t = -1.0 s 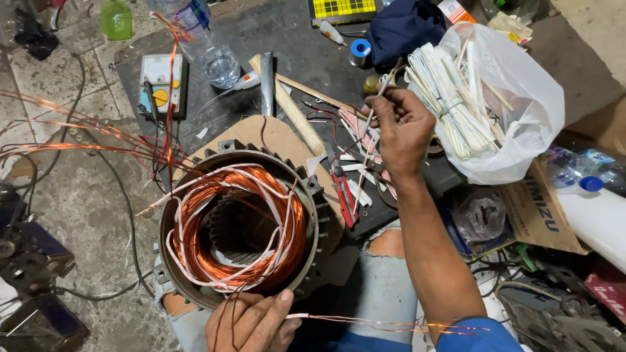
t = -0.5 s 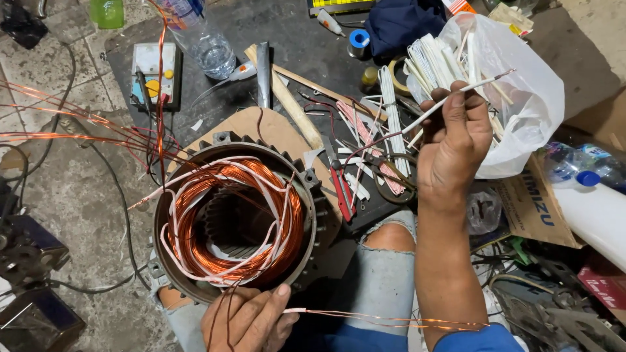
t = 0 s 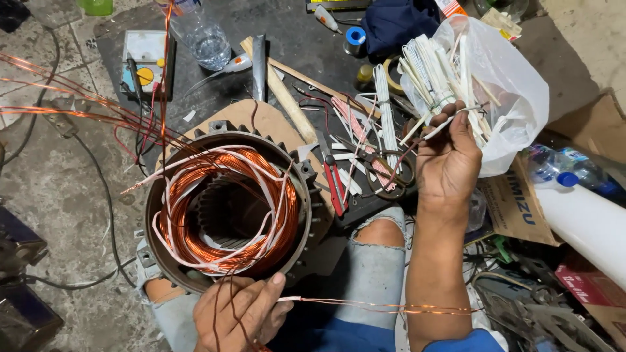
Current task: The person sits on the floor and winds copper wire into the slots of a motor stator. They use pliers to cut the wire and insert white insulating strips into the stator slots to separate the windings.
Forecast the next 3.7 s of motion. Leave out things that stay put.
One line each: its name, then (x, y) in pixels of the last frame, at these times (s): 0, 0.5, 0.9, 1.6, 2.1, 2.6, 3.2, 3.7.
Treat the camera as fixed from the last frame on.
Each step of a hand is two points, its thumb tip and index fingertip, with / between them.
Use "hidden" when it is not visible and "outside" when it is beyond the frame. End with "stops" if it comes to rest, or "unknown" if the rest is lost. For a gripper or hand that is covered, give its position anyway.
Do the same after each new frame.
short lead wire with white sleeve: (428, 136) (434, 138) (432, 136) (438, 137) (414, 109) (403, 83) (303, 143) (303, 143)
right hand: (457, 114)/(459, 104) (461, 116)/(462, 108) (464, 117)/(467, 111) (486, 119)/(483, 121) (452, 113)/(461, 110) (435, 97)/(442, 102) (329, 161)/(318, 156) (376, 121)/(376, 118)

